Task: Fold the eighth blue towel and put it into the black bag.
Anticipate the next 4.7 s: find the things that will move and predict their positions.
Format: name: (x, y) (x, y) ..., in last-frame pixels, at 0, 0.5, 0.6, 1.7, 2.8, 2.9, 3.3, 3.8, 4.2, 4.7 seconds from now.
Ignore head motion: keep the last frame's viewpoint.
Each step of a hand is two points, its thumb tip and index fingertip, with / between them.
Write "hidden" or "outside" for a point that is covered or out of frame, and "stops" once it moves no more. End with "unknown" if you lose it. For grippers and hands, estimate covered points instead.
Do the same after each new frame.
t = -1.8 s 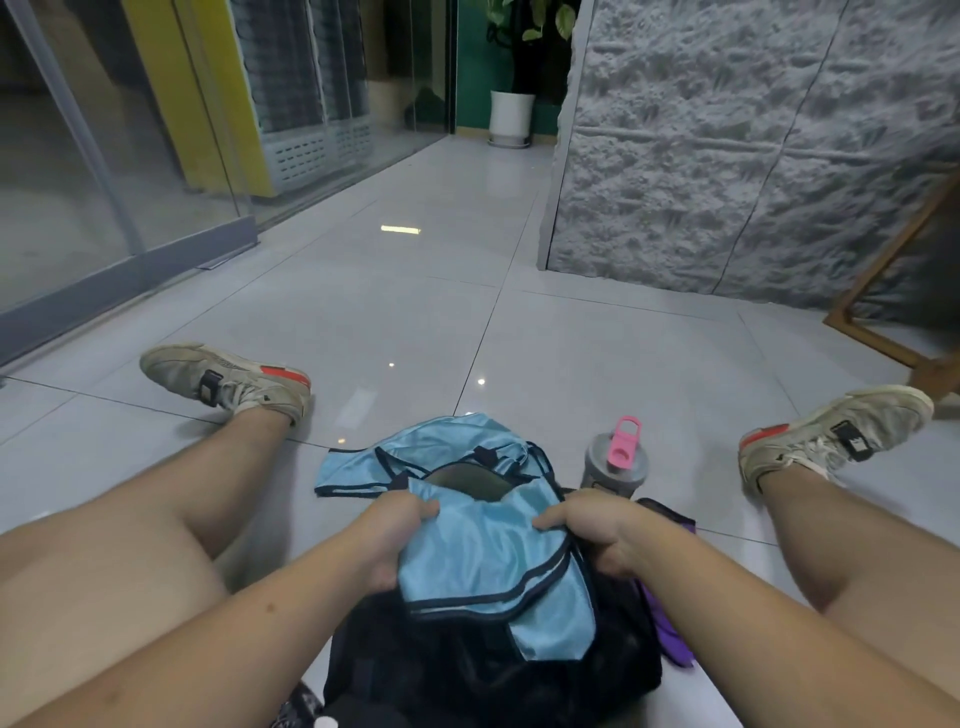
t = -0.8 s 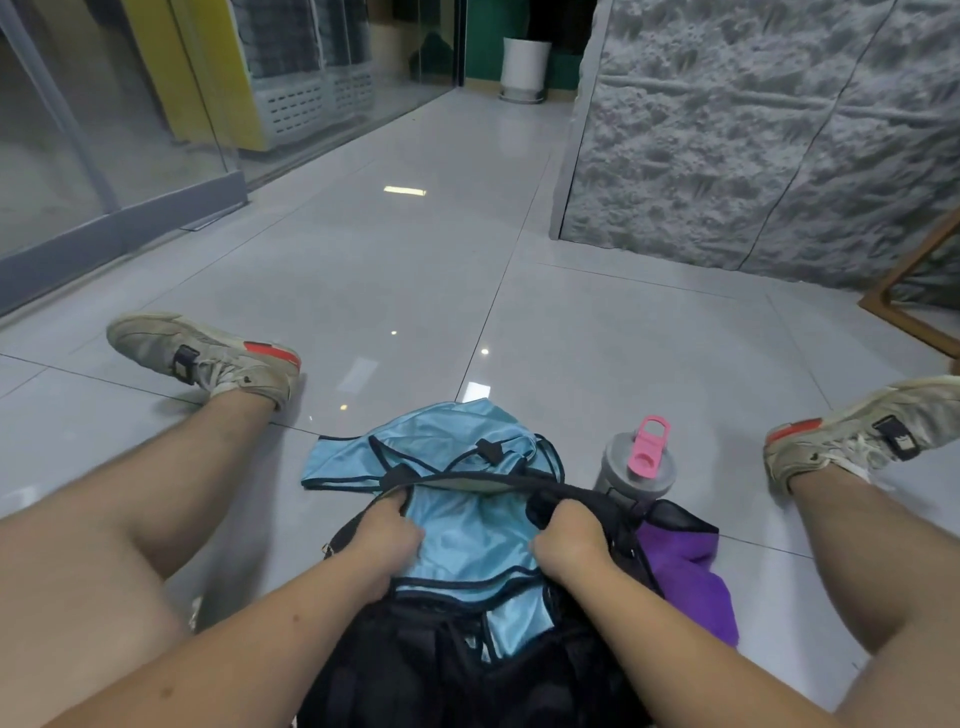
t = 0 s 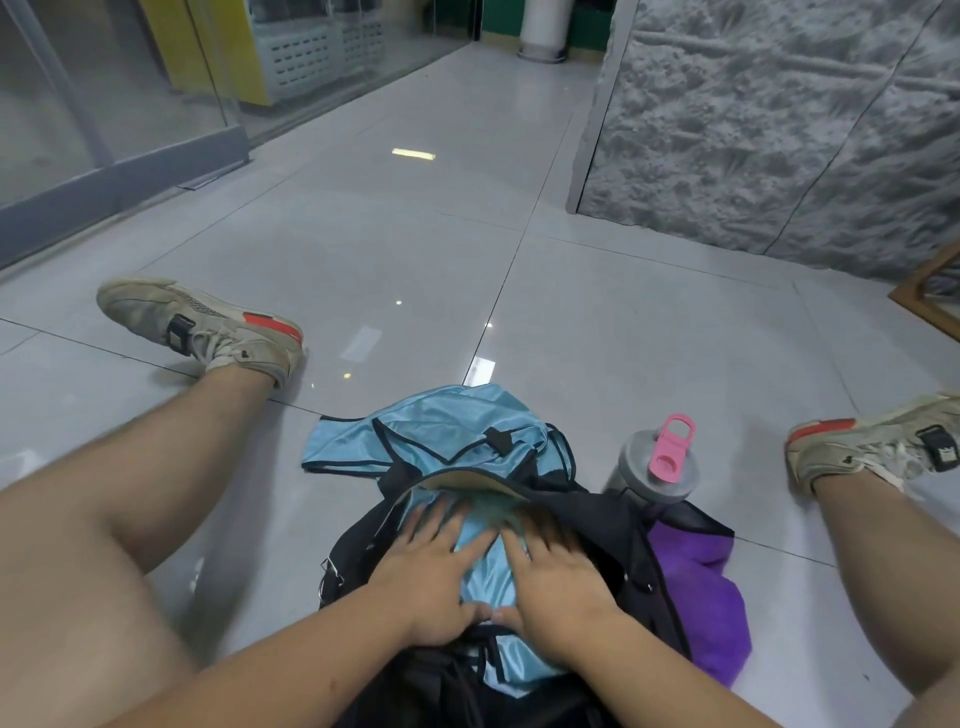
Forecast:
light blue towel with black trim: (432, 426) (432, 426) (432, 426) (440, 429) (449, 352) (450, 344) (478, 334) (502, 321) (502, 323) (521, 229)
black bag: (495, 638) (496, 594) (488, 592) (470, 473) (470, 473) (470, 473) (470, 473) (470, 473) (470, 473) hidden
left hand: (497, 600)/(495, 515) (497, 533)/(519, 510) (506, 468)/(525, 458) (351, 440)/(347, 443) (463, 283)/(475, 283) (457, 258)/(469, 268) (413, 420)/(411, 407) (453, 406)/(462, 409) (440, 291)/(446, 304) (462, 97)/(469, 85)
right hand: (475, 601)/(508, 519) (497, 535)/(500, 516) (512, 489)/(498, 496) (525, 454)/(525, 450) (483, 326)/(468, 330) (493, 316)/(467, 311) (522, 294)/(493, 275) (524, 216)/(502, 233) (557, 192)/(532, 207) outside/(632, 58)

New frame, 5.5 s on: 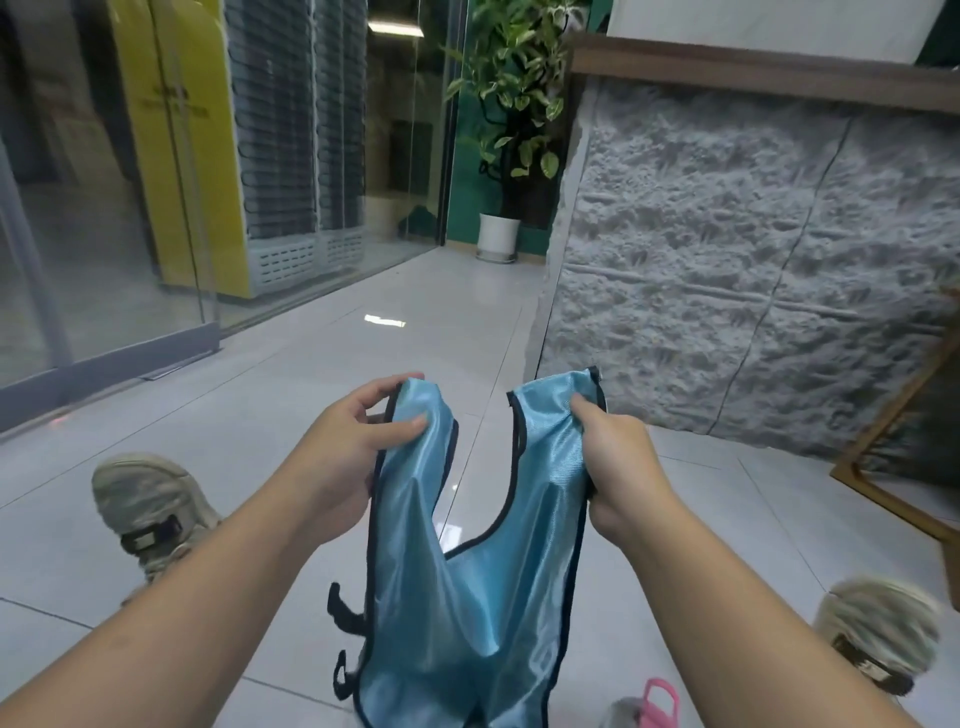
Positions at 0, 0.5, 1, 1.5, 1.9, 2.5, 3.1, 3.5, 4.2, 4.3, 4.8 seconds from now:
light blue towel with black trim: (473, 585) (458, 585) (461, 607) (494, 533) (494, 516) (454, 497) (444, 563) (443, 552) (452, 593) (454, 589) (448, 585)
left hand: (429, 425)/(429, 388) (436, 415)/(423, 433) (461, 369)/(514, 427) (473, 538)/(463, 442) (454, 457)/(464, 459) (458, 439)/(464, 469) (453, 410)/(480, 439) (382, 389)/(419, 416) (420, 515)/(430, 494) (412, 507)/(415, 499) (415, 530)/(414, 482)
right hand: (565, 403)/(553, 425) (507, 415)/(503, 439) (458, 443)/(465, 457) (540, 368)/(519, 373) (553, 336)/(533, 335) (580, 312)/(560, 307) (578, 409)/(505, 430) (483, 502)/(455, 501) (501, 508)/(506, 479) (497, 501)/(549, 447) (488, 511)/(546, 435)

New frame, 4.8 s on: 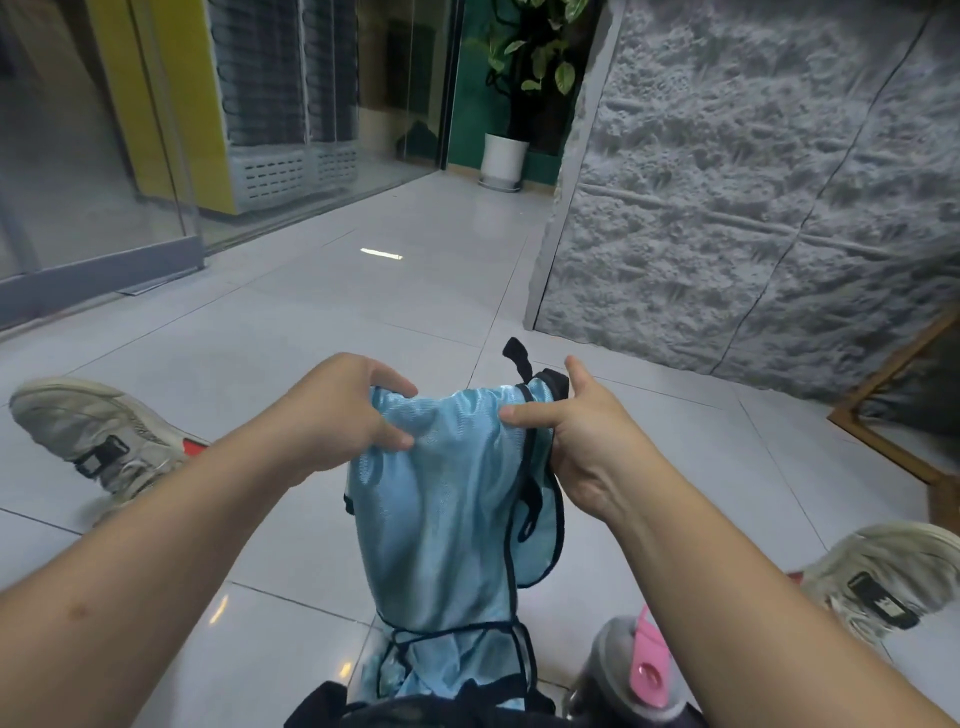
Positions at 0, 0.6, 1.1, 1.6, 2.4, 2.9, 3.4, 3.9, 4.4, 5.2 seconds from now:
light blue towel with black trim: (450, 503) (443, 462) (429, 524) (445, 489) (412, 496) (415, 494) (453, 498) (458, 511) (452, 490) (450, 538)
left hand: (415, 447)/(414, 397) (420, 414)/(417, 407) (425, 378)/(450, 392) (391, 378)/(416, 399) (395, 356)/(443, 376) (389, 363)/(415, 397) (399, 421)/(390, 356) (390, 479)/(400, 469) (390, 449)/(388, 457) (390, 475)/(389, 461)
right hand: (495, 428)/(560, 354) (529, 428)/(532, 393) (545, 406)/(511, 434) (497, 464)/(478, 452) (482, 462)/(455, 437) (480, 466)/(462, 436) (496, 434)/(559, 379) (501, 451)/(540, 383) (504, 473)/(469, 436) (527, 516)/(509, 499)

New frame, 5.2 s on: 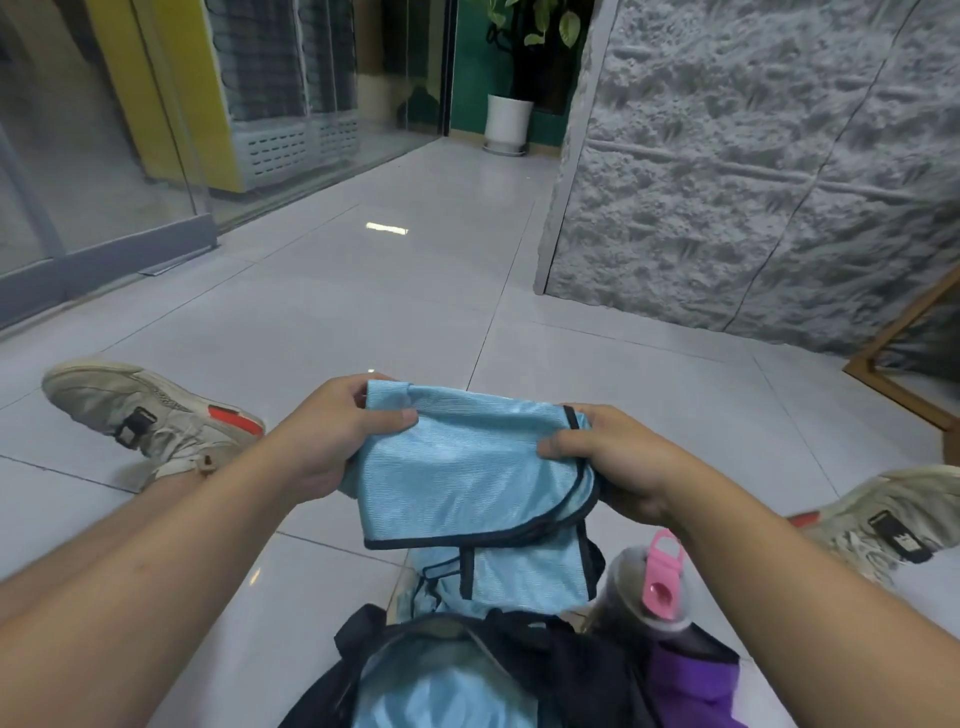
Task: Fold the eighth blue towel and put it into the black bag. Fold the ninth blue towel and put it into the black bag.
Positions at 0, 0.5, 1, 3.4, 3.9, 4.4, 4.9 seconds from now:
light blue towel with black trim: (473, 480) (480, 689) outside (443, 655) stops
light blue towel with black trim: (438, 588) (438, 588) (438, 588) (461, 582) (452, 585) (478, 570) (482, 580)
left hand: (415, 421)/(413, 409) (403, 606)/(410, 596) outside/(411, 693) (431, 520)/(429, 532) (459, 505)/(453, 495) (467, 525)/(442, 484) (460, 522)/(442, 528)
right hand: (544, 455)/(527, 441) (578, 670)/(550, 645) outside (475, 546)/(459, 531) (468, 547)/(465, 539) (529, 502)/(525, 521) (539, 506)/(541, 522)

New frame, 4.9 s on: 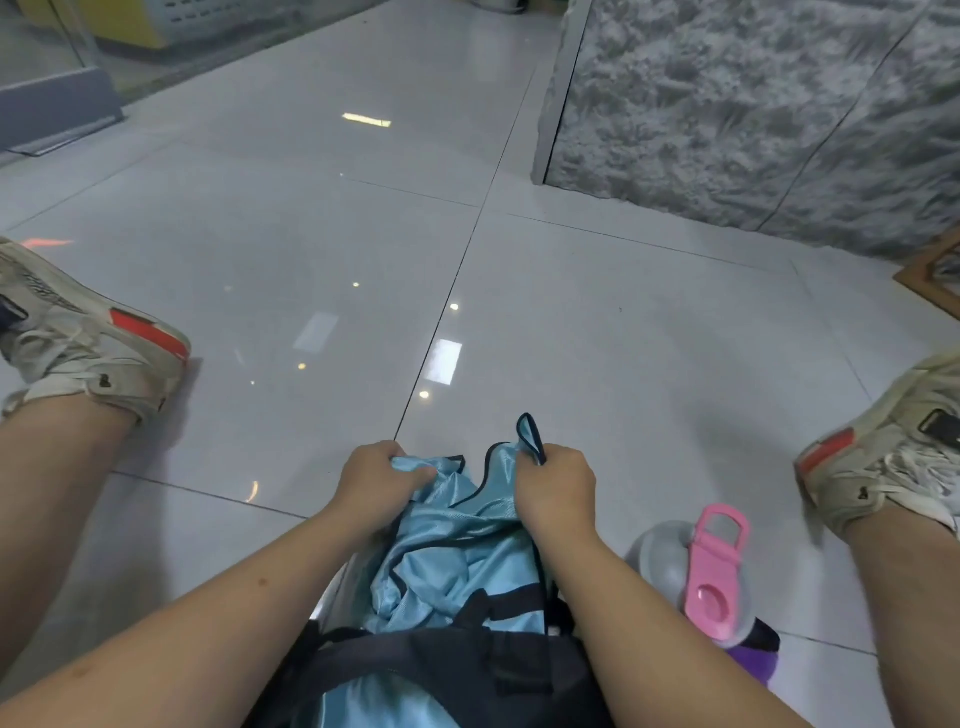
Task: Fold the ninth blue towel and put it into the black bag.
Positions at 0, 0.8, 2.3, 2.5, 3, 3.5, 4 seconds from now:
light blue towel with black trim: (458, 548) (466, 461) (440, 461) (441, 461) (437, 456) (446, 444) (434, 428)
left hand: (431, 472)/(406, 481) (398, 360)/(389, 357) (414, 528)/(370, 521) (377, 591)/(358, 583) (325, 533)/(295, 517) (323, 461)/(317, 467) (315, 440)/(258, 420)
right hand: (533, 455)/(535, 479) (532, 333)/(537, 368) (563, 313)/(566, 340) (584, 306)/(586, 329) (591, 313)/(609, 339) (584, 300)/(610, 326) (602, 267)/(641, 294)

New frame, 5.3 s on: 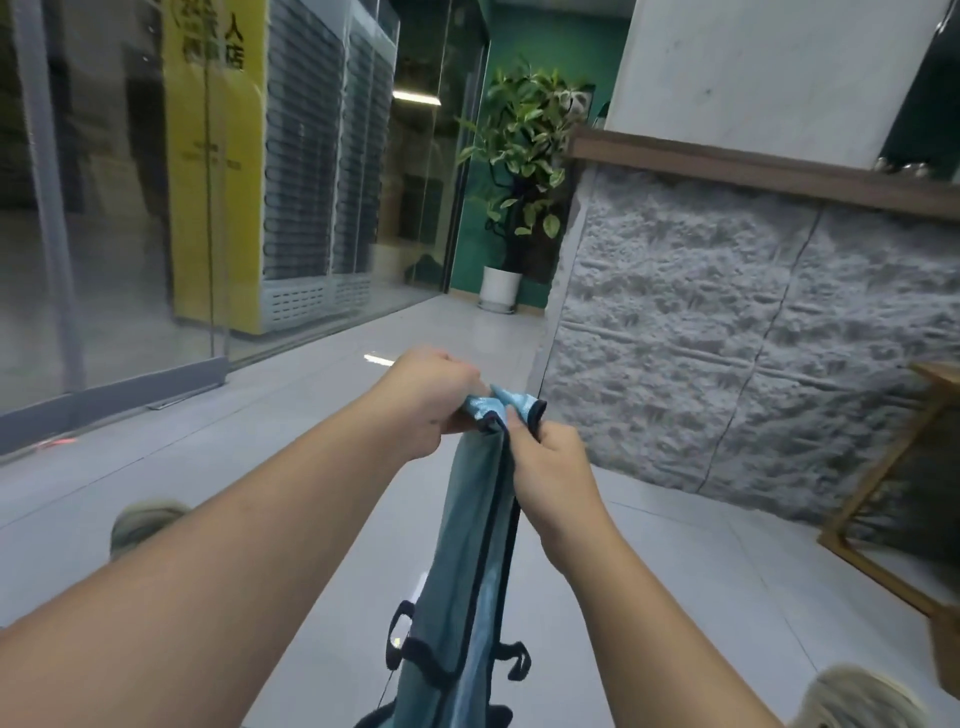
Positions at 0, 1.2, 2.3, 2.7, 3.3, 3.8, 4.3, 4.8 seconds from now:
light blue towel with black trim: (462, 578) (465, 560) (456, 563) (485, 566) (475, 572) (442, 572) (459, 580) (441, 581)
left hand: (486, 398)/(482, 384) (434, 524)/(460, 509) (453, 415)/(459, 429) (452, 474)/(474, 454) (459, 455)/(413, 458) (444, 442)/(432, 454) (429, 424)/(427, 450) (429, 514)/(444, 493)
right hand: (502, 400)/(487, 445) (577, 427)/(552, 411) (487, 553)/(468, 529) (510, 480)/(503, 473) (523, 495)/(543, 459) (501, 545)/(512, 541) (515, 493)/(511, 490) (599, 481)/(526, 510)

